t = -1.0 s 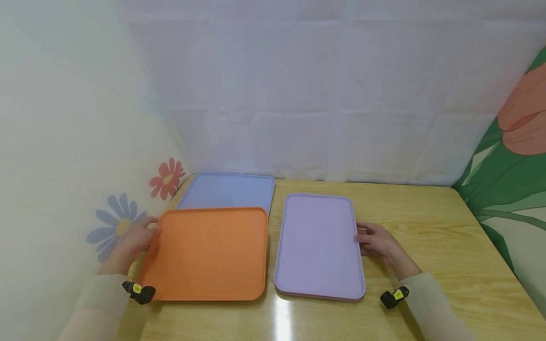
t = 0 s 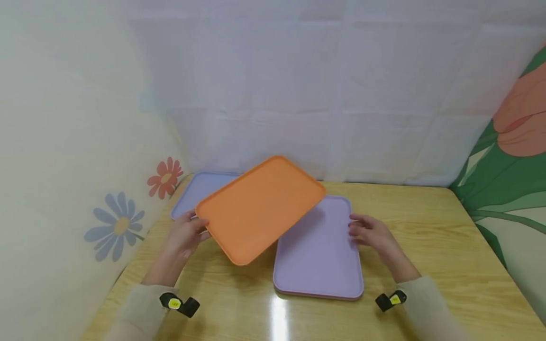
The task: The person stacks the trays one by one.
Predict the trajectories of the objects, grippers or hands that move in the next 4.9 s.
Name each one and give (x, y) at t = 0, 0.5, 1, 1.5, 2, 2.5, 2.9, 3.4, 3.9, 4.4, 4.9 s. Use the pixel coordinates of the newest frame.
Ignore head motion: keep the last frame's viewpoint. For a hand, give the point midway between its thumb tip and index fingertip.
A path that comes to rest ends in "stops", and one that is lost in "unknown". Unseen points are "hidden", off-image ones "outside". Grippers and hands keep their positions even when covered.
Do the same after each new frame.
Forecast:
orange tray: (261, 207) (281, 204) (291, 203) (300, 207) (305, 214) (307, 227) (310, 231) (314, 234) (315, 234) stops
left hand: (192, 211) (212, 212) (226, 216) (235, 224) (242, 226) (250, 217) (255, 217) (259, 218) (261, 218) (263, 220) (264, 223)
right hand: (331, 221) (317, 216) (316, 211) (322, 212) (329, 213) (331, 216) (331, 216) (334, 216) (335, 216) (334, 220) (334, 222)

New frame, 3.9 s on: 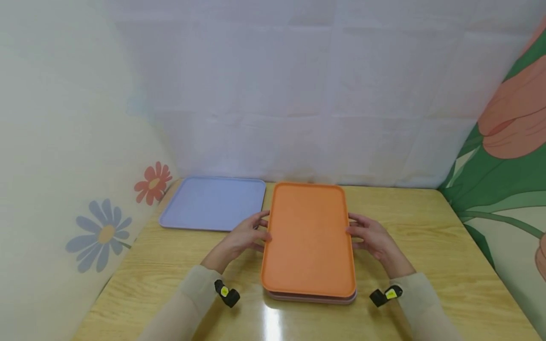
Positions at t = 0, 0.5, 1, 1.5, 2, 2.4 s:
right hand: (328, 219) (327, 223) (327, 225) (327, 230) (326, 231) unknown

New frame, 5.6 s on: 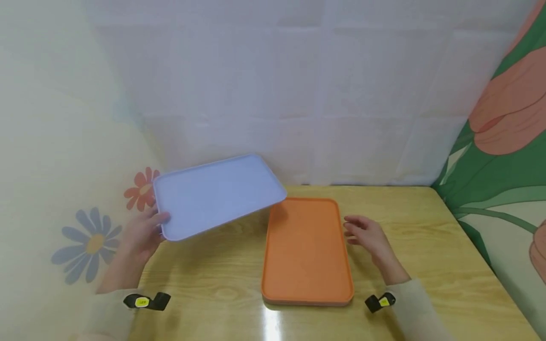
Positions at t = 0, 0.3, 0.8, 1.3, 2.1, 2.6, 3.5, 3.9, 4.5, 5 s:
light blue tray: (218, 195) (235, 197) (257, 193) (280, 195) (291, 198) (296, 213) (303, 232) (306, 232) (307, 237) (307, 240)
left hand: (154, 204) (172, 209) (195, 212) (222, 214) (241, 220) (228, 210) (244, 217) (246, 218) (249, 223) (250, 228)
right hand: (327, 220) (317, 223) (304, 221) (296, 213) (307, 207) (320, 212) (322, 215) (324, 216) (324, 220) (324, 224)

